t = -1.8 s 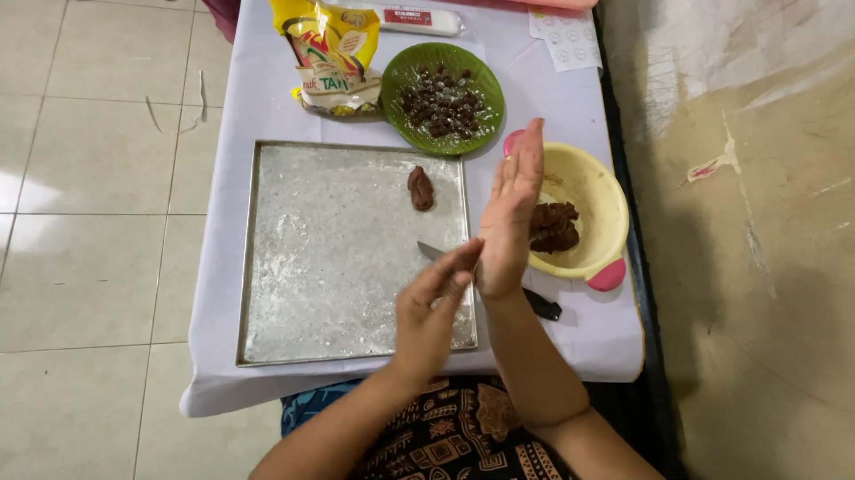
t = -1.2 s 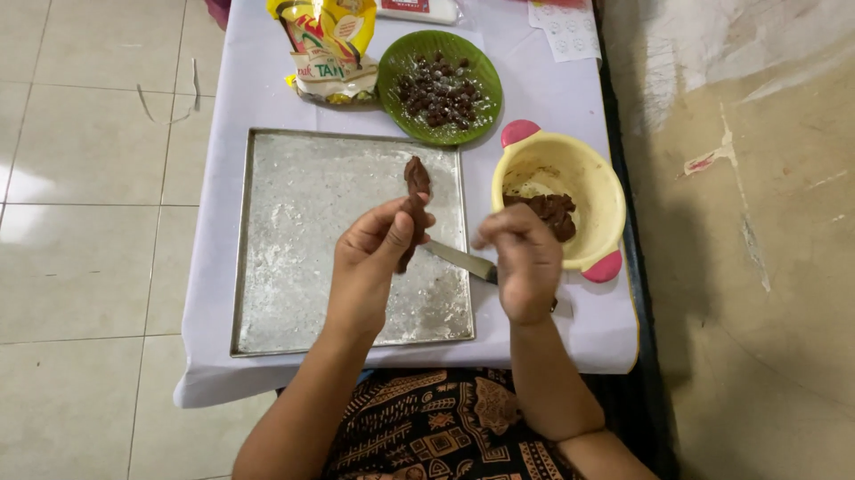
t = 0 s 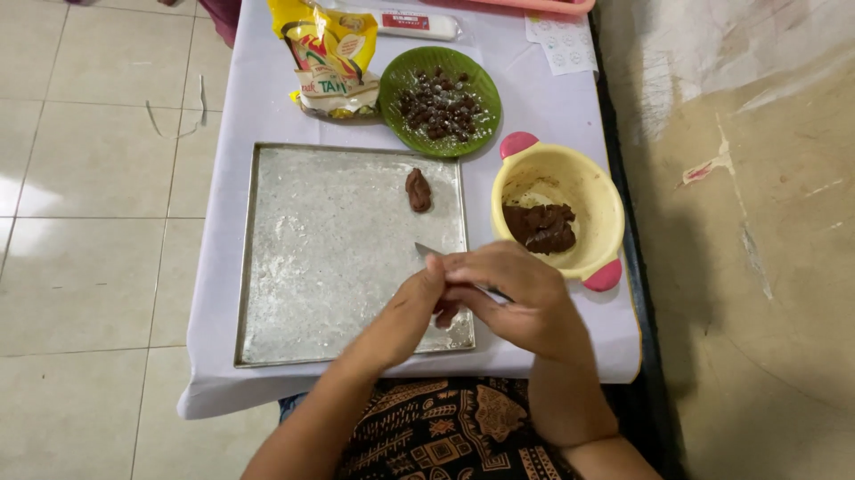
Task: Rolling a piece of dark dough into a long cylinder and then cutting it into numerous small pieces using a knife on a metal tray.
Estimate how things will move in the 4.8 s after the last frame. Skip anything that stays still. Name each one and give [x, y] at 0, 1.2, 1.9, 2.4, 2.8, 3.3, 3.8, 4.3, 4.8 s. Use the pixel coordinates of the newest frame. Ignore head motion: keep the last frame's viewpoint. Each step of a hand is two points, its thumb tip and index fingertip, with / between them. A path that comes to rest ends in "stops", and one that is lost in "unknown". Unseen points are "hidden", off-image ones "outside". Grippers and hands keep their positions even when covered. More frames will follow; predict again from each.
black-handled knife: [492, 288] [492, 288] [492, 288] [481, 274] [476, 268] [440, 244] [401, 232] [397, 231] [416, 251]
long roll of dark dough: [442, 308] hidden [437, 316] [355, 211] [331, 211] [342, 214] [305, 248] stops
left hand: [430, 261]/[472, 287] [362, 241]/[382, 180] [431, 280]/[448, 259] [364, 234]/[344, 202] [309, 238]/[301, 225] [352, 224]/[339, 199] [360, 205]/[358, 199] [363, 204]/[360, 200] [358, 213]/[354, 198]
right hand: [448, 292]/[451, 279] [486, 341]/[440, 227] [498, 242]/[537, 166] [496, 298]/[497, 266] [488, 295]/[493, 268] [449, 279]/[451, 255] [420, 269]/[405, 238] [414, 277]/[397, 241] [438, 297]/[419, 259]

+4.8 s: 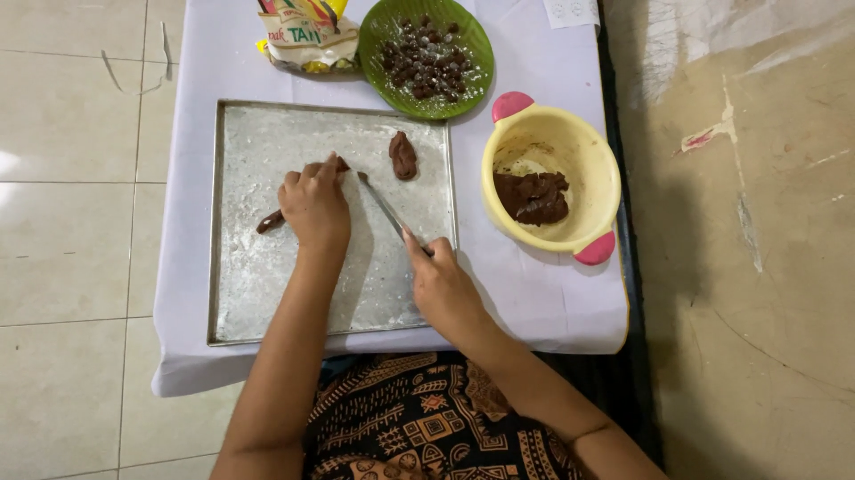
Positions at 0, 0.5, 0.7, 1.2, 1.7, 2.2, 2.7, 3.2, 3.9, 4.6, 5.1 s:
black-handled knife: [398, 224] [375, 206] [374, 204] [381, 215] [411, 228] [428, 224] [411, 212] [371, 208] [367, 207] [396, 219] [366, 211]
long roll of dark dough: [281, 217] [277, 219] [278, 219] [279, 218] [277, 219] [276, 221] [270, 223] [270, 226] [271, 225] [314, 180] [314, 182]
small cut piece of dark dough: [363, 176] [388, 173] stops
small cut piece of dark dough: hidden hidden hidden [348, 169] [380, 160] stops
left hand: [338, 179]/[333, 164] [334, 174]/[333, 168] [336, 176]/[333, 166] [340, 175]/[332, 166] [335, 184]/[330, 161] [340, 186]/[340, 163] [332, 179]/[321, 165] [334, 180]/[325, 172] [333, 180]/[326, 173] [337, 199]/[311, 166] [321, 184]/[318, 173]
right hand: [423, 271]/[403, 231] [399, 250]/[377, 213] [397, 250]/[375, 211] [407, 261]/[386, 223] [429, 268]/[416, 227] [445, 265]/[435, 227] [425, 248]/[418, 209] [395, 252]/[373, 210] [389, 256]/[370, 215] [419, 264]/[403, 221] [392, 254]/[366, 215]

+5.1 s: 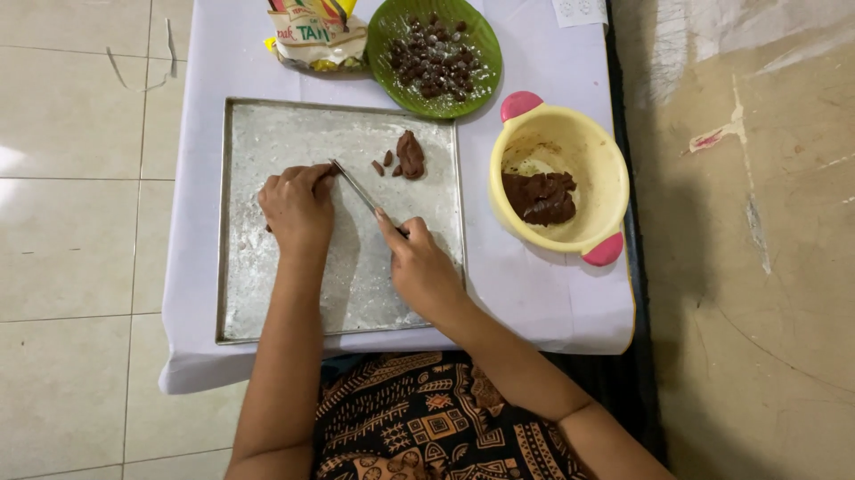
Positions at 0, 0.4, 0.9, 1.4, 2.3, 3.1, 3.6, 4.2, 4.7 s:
black-handled knife: [375, 209] [372, 205] [398, 228] [374, 215] [377, 217] [373, 225] [392, 234] [437, 236] [446, 234]
long roll of dark dough: [322, 180] [328, 178] [327, 178] [323, 185] [321, 188] [321, 186] [314, 185] [290, 212] [290, 212]
left hand: [328, 181]/[326, 171] [336, 181]/[329, 172] [335, 183]/[322, 166] [328, 184]/[323, 177] [327, 187]/[318, 175] [328, 183]/[321, 175] [321, 196]/[309, 176] [343, 189]/[349, 175] [367, 189]/[365, 172]
right hand: [401, 252]/[376, 213] [395, 252]/[374, 214] [423, 272]/[401, 233] [398, 259]/[373, 220] [405, 261]/[379, 222] [398, 275]/[374, 232] [422, 273]/[395, 240] [453, 267]/[442, 231] [462, 267]/[455, 231]

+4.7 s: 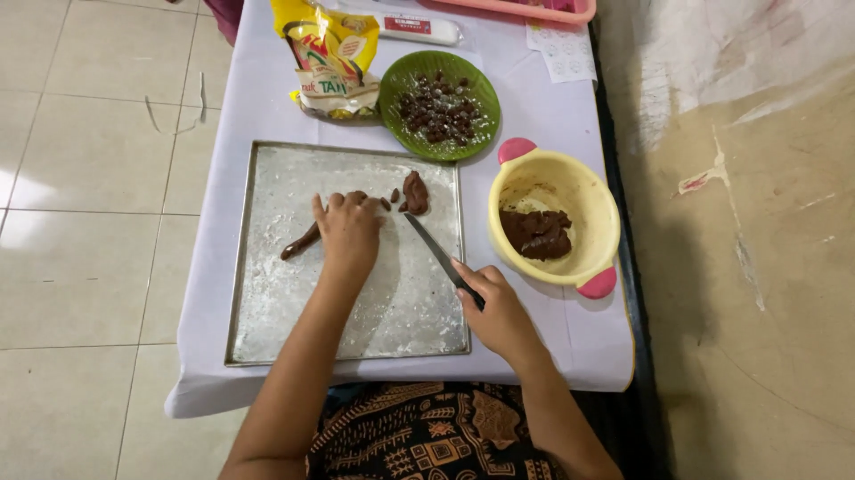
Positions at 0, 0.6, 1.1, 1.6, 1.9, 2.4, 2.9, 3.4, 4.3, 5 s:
black-handled knife: [448, 265] [457, 263] [423, 254] [380, 244] [380, 249] [375, 248] [382, 252] [371, 246] [373, 257] [436, 239]
long roll of dark dough: [306, 239] [306, 239] [326, 216] [332, 212] [333, 214] [332, 213] [328, 218] stops
left hand: [375, 223]/[374, 207] [389, 232]/[385, 211] [333, 226]/[321, 209] [338, 216]/[330, 209] [333, 217]/[331, 210] [336, 216]/[331, 210] [331, 221]/[322, 211] [328, 222]/[326, 213] [325, 223]/[322, 216] [342, 222]/[337, 214]
right hand: [463, 297]/[456, 262] [468, 293]/[464, 257] [435, 287]/[428, 249] [398, 277]/[383, 247] [399, 282]/[381, 253] [395, 291]/[376, 254] [405, 291]/[383, 258] [391, 288]/[371, 253] [395, 295]/[375, 261] [446, 276]/[444, 237]

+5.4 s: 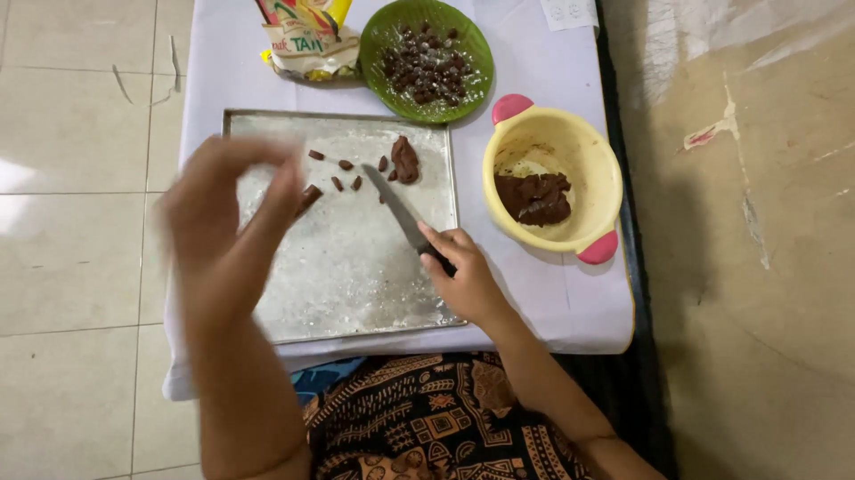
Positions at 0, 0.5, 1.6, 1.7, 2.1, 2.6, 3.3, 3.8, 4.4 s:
black-handled knife: [414, 232] [404, 242] [408, 251] [403, 242] [403, 237] [382, 232] [368, 241] [368, 242] [381, 235]
left hand: [317, 155]/[296, 125] [320, 173]/[307, 153] [306, 213]/[307, 218] [306, 193]/[291, 182] [313, 204]/[305, 189] [314, 201]/[308, 193] [310, 197]/[309, 193] [315, 203]/[306, 196] [311, 209]/[301, 197]
right hand: [426, 259]/[422, 222] [422, 266]/[419, 234] [417, 278]/[426, 246] [411, 277]/[421, 248] [422, 271]/[419, 232] [403, 268]/[396, 240] [396, 278]/[375, 254] [399, 279]/[371, 253] [416, 277]/[392, 246]

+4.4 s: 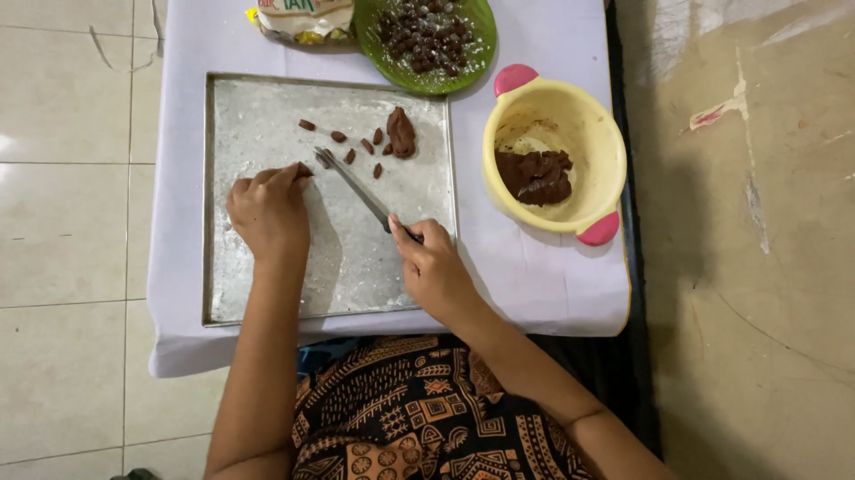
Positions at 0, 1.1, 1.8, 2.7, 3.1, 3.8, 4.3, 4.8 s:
black-handled knife: [377, 211] [368, 227] [362, 228] [351, 222] [366, 233] [424, 218] [442, 213] [442, 210]
long roll of dark dough: [302, 173] [294, 180] [293, 185] [288, 187] [287, 189] hidden hidden hidden
left hand: [304, 182]/[293, 169] [301, 181]/[294, 170] [300, 187]/[290, 178] [296, 196]/[288, 183] [299, 191]/[289, 182] [311, 188]/[305, 170] [319, 194]/[309, 181] [308, 163]/[294, 146]
right hand: [412, 254]/[388, 222] [400, 270]/[373, 239] [398, 267]/[371, 239] [384, 260]/[356, 236] [408, 271]/[381, 253] [441, 250]/[444, 217] [451, 242]/[454, 215] [451, 240]/[454, 214]

